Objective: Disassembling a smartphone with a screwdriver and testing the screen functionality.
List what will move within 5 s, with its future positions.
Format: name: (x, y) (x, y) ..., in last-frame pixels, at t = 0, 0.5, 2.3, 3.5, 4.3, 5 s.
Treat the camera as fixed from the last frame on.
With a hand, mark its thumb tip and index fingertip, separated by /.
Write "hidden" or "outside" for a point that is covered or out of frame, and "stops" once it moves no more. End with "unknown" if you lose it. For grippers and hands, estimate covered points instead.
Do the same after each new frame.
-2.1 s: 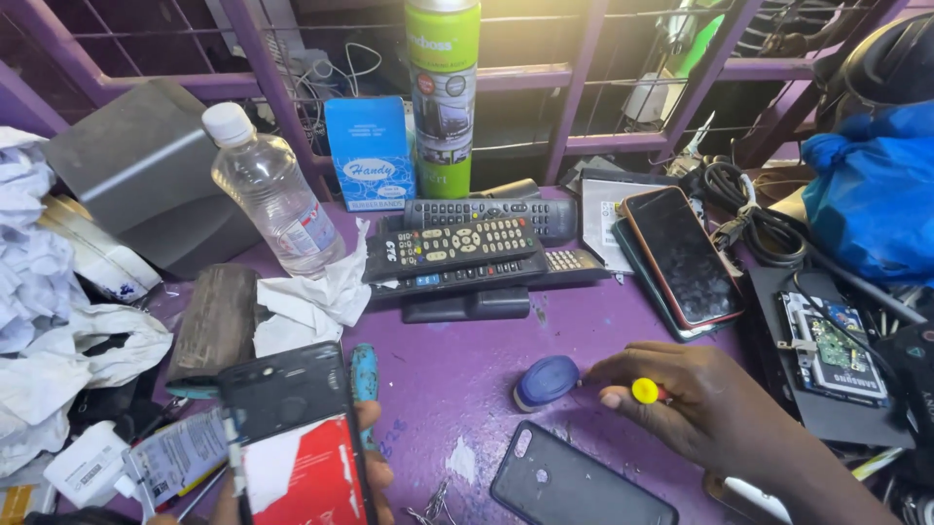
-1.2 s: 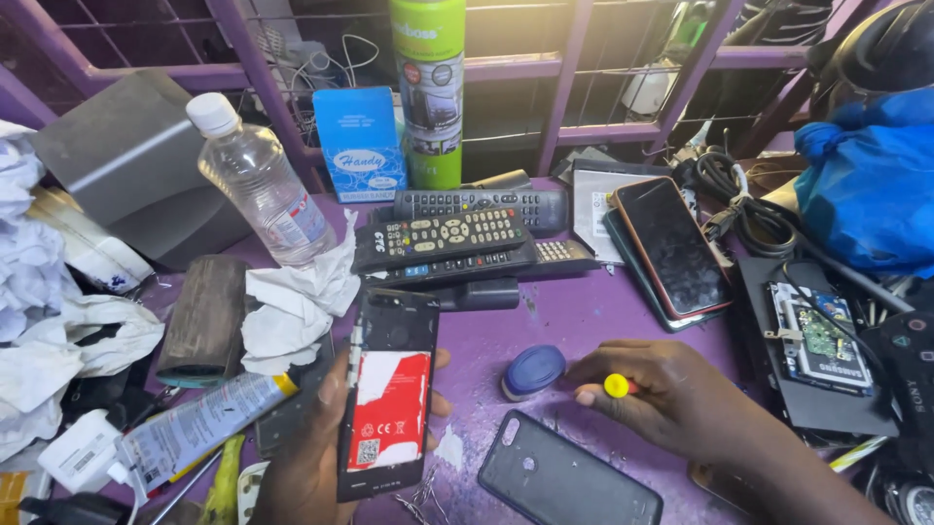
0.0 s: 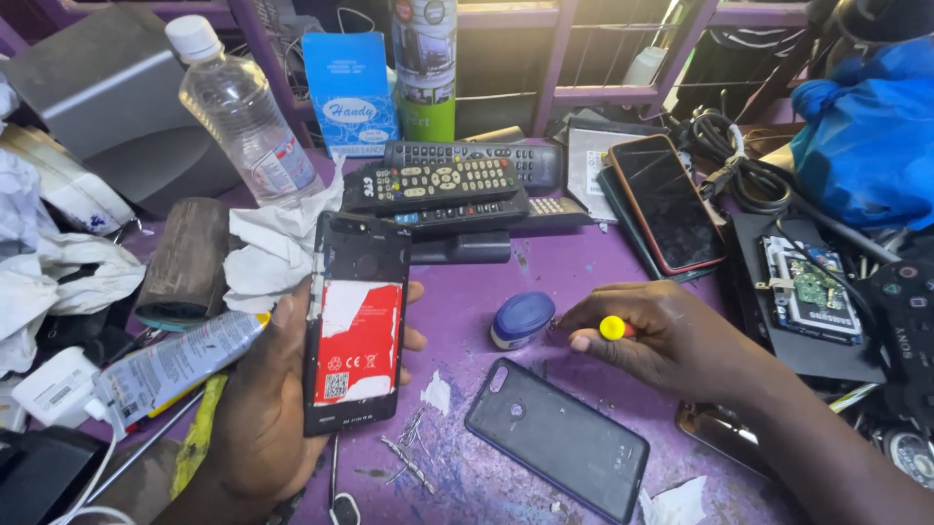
black smartphone with exposed red battery: (356, 324) (255, 289) (258, 321) (394, 336) (451, 370) (451, 373)
red screwdriver with yellow cap: (614, 328) (617, 326) (724, 280) (553, 441) (548, 360) (544, 356)
left hand: (286, 299)/(381, 269) (146, 289)/(280, 224) (139, 304)/(297, 257) (346, 310)/(430, 313) (480, 436)/(427, 294) (482, 432)/(429, 293)
right hand: (571, 347)/(563, 345) (574, 345)/(560, 337) (716, 239)/(663, 268) (545, 450)/(491, 397) (483, 384)/(495, 405) (482, 384)/(502, 409)

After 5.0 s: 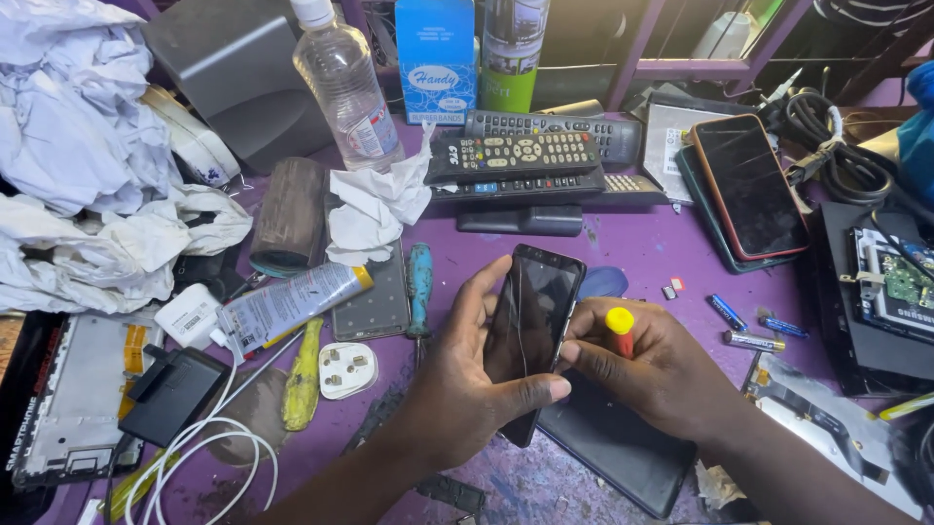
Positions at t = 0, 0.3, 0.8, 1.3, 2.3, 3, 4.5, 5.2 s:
black smartphone with exposed red battery: (531, 332) (532, 332) (530, 328) (529, 328) (523, 309) (520, 301) (511, 308) (531, 323)
red screwdriver with yellow cap: (620, 325) (620, 325) (620, 326) (617, 327) (638, 385) (621, 387) (600, 411) (636, 344)
left hand: (564, 386)/(512, 259) (564, 387)/(510, 259) (564, 386)/(506, 255) (567, 391)/(495, 261) (501, 366)/(497, 259) (502, 361)/(503, 256) (463, 283)/(501, 258) (485, 299)/(522, 276)
right hand: (558, 346)/(575, 370) (559, 347)/(574, 370) (560, 350)/(559, 366) (562, 348)/(564, 360) (599, 374)/(573, 356) (581, 382)/(552, 330) (562, 408)/(531, 366) (597, 345)/(584, 273)

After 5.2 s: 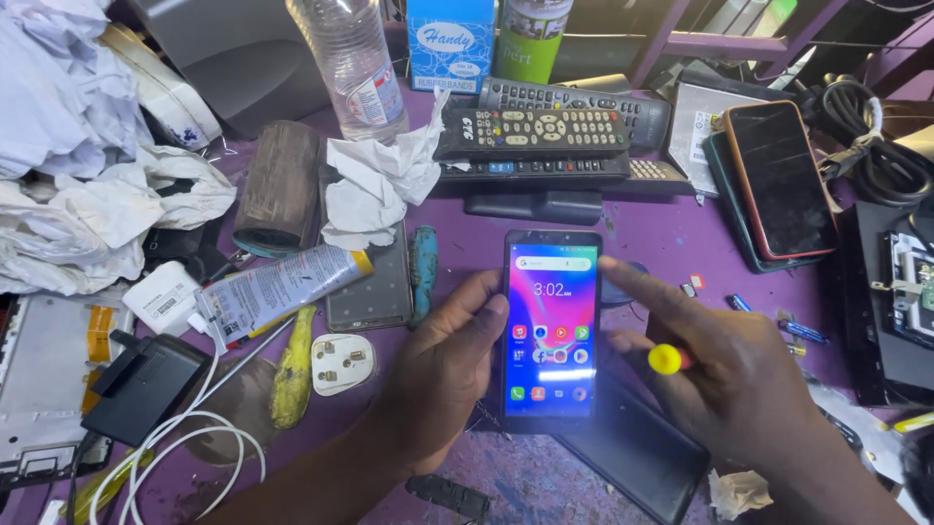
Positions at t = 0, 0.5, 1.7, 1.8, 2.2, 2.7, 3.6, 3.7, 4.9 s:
black smartphone with exposed red battery: (552, 330) (553, 331) (548, 331) (547, 331) (543, 327) (541, 324) (537, 321) (537, 321) (515, 299)
red screwdriver with yellow cap: (668, 359) (610, 449) (643, 409) (644, 410) (644, 408) (653, 387) (639, 391) (638, 392) (624, 430)
left hand: (503, 302)/(542, 275) (510, 306)/(545, 283) (505, 301)/(543, 278) (504, 300)/(540, 276) (499, 296)/(542, 271) (495, 293)/(536, 265) (489, 289)/(532, 267) (489, 289)/(532, 267) (466, 272)/(505, 250)
right hand: (623, 355)/(613, 276) (564, 449)/(543, 349) (581, 411)/(574, 317) (582, 414)/(573, 318) (584, 410)/(575, 315) (597, 385)/(604, 277) (585, 385)/(598, 277) (584, 387)/(597, 277) (579, 430)/(538, 376)

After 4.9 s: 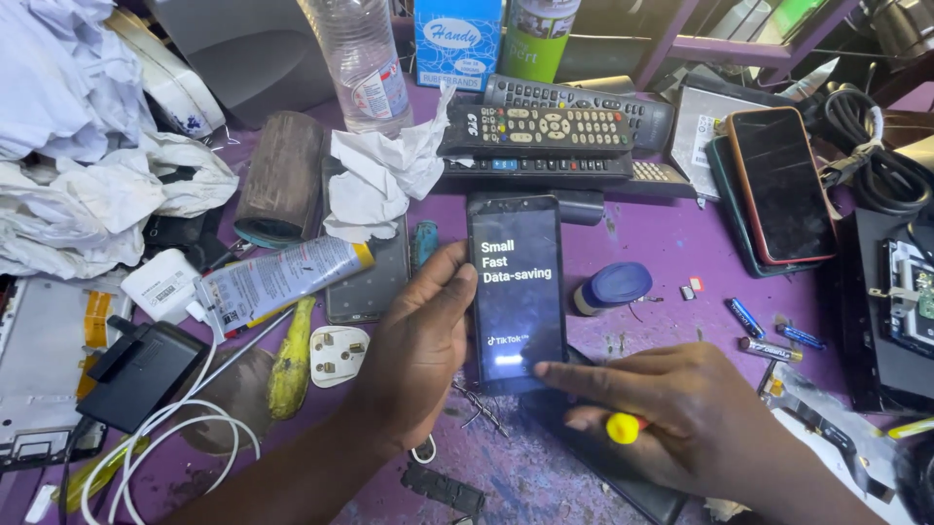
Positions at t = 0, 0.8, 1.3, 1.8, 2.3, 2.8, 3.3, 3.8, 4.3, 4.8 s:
black smartphone with exposed red battery: (518, 295) (518, 294) (519, 294) (524, 300) (531, 310) stops
red screwdriver with yellow cap: (625, 427) (616, 432) (613, 438) (620, 423) (634, 410) (651, 396) (647, 396) (644, 391) (641, 390) (635, 393)
left hand: (470, 267)/(509, 245) (471, 269)/(508, 245) (472, 270)/(506, 245) (478, 274)/(511, 248) stops
right hand: (579, 426)/(539, 372) (588, 432)/(531, 382) (592, 445)/(528, 392) (588, 424)/(541, 358) (586, 398)/(572, 316) (599, 380)/(593, 292) (598, 379)/(592, 291) (596, 375)/(592, 288) (590, 378)/(587, 286) (586, 385)/(583, 289)

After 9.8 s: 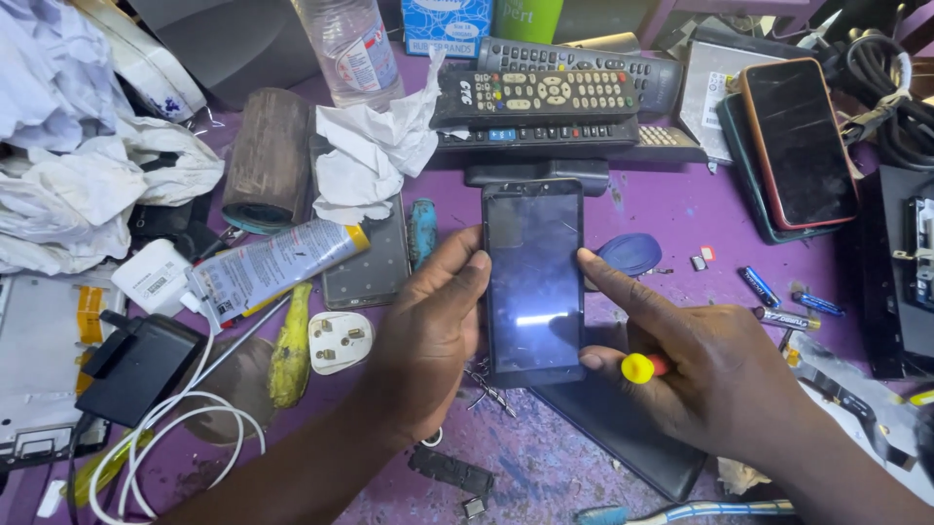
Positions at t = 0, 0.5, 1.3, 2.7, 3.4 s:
black smartphone with exposed red battery: (534, 283) (534, 281) (495, 262) (513, 276) (512, 279)
red screwdriver with yellow cap: (642, 367) (644, 366) outside (809, 128) (882, 111)
stack of phones in orange and teal cases: (797, 146) (797, 146) (797, 146) (808, 115) (843, 154)
left hand: (484, 254)/(525, 227) (484, 254)/(522, 225) (431, 207)/(470, 166) (457, 220)/(511, 214) (456, 222)/(511, 210)
right hand: (599, 362)/(590, 260) (597, 364)/(592, 260) (858, 197)/(822, 179) (766, 160)/(827, 83) (828, 149)/(834, 153)

